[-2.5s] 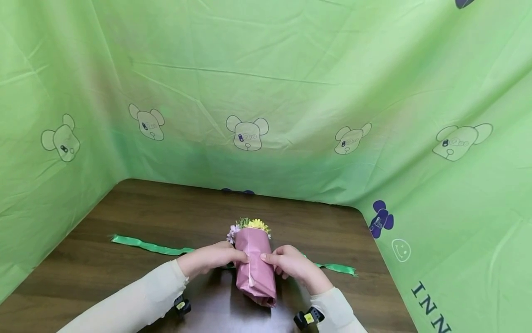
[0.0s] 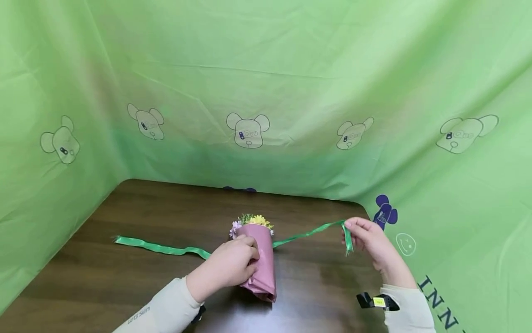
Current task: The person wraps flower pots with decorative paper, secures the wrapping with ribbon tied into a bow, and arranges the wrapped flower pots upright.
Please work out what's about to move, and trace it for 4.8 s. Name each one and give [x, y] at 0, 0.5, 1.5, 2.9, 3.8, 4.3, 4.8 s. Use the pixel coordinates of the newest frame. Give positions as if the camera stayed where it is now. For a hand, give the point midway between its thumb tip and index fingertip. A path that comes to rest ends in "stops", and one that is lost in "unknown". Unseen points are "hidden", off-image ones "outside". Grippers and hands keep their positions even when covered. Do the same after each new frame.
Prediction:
pink-wrapped flower pot: [263, 257] [265, 257] [263, 258] [254, 255] [250, 257] stops
green satin ribbon: [281, 243] [279, 241] [255, 242] [255, 242] [255, 242] [239, 246] hidden
left hand: [262, 267] [263, 269] [262, 268] [256, 260] [186, 235] [136, 243] unknown
right hand: [351, 230] [317, 210] [245, 214] [253, 255] [253, 256] [254, 254] [257, 264]

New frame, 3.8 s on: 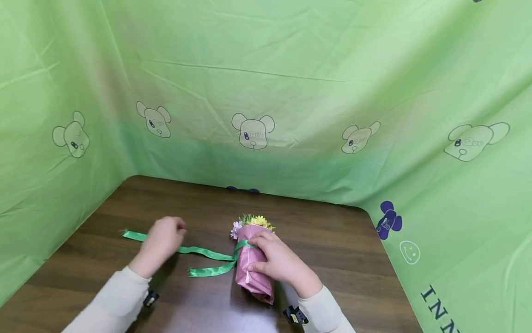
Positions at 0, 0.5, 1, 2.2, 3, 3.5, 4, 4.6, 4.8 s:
green satin ribbon: [239, 246] [240, 245] hidden [243, 243] [251, 240] [253, 241] [261, 241] [257, 244] [254, 243]
left hand: [188, 232] [140, 238] unknown
right hand: [254, 256] [254, 254] [257, 264] [256, 267] [258, 269] [257, 266] [261, 260] [266, 248] [266, 247]

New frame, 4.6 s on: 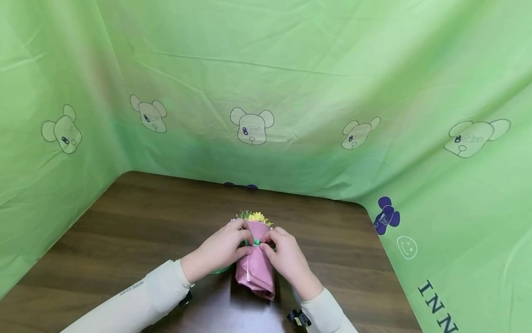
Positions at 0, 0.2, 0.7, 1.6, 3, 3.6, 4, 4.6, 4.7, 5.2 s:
left hand: [257, 250] [253, 245] [252, 244] [247, 240] [244, 240] [249, 240] [245, 240] [243, 238] [245, 239] [246, 247]

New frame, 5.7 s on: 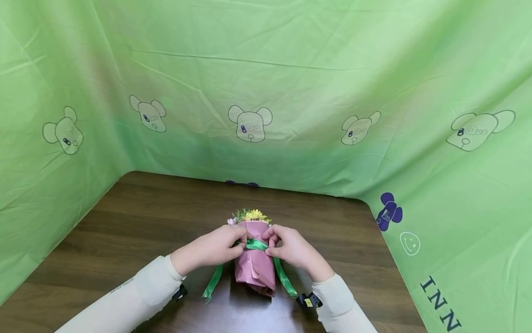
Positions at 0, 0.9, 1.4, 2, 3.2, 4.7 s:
left hand: [247, 249] [247, 251] [248, 250] [248, 251] [248, 249] [236, 243]
right hand: [270, 248] [273, 244] [269, 240] [272, 238] [277, 237] [293, 249]

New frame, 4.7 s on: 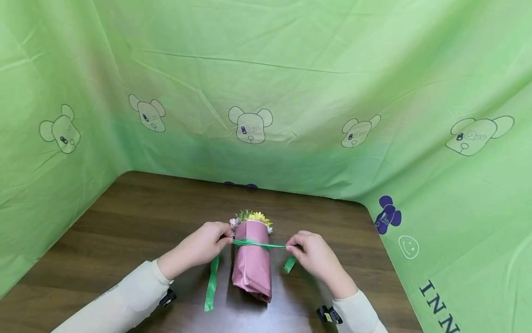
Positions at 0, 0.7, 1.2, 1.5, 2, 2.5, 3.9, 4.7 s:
left hand: [235, 245] [227, 246] [248, 243] [250, 248] [245, 248] [238, 249] [229, 259] [237, 235]
right hand: [292, 251] [293, 256] [271, 245] [265, 251] [266, 257] [273, 263] [283, 263] [287, 248]

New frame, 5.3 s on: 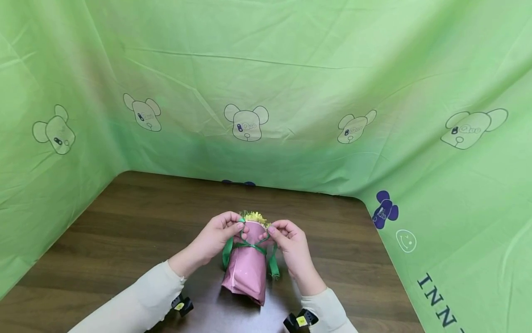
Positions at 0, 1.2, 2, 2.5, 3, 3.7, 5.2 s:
green satin ribbon: [251, 244] [252, 244] [252, 240] [255, 238] [252, 239] [252, 237] [257, 235]
left hand: [248, 227] [254, 234] [256, 235] [252, 237] [251, 235] [252, 233] [256, 233]
right hand: [273, 230] [269, 230] [259, 233] [265, 228] [259, 231] [259, 240] [258, 242]

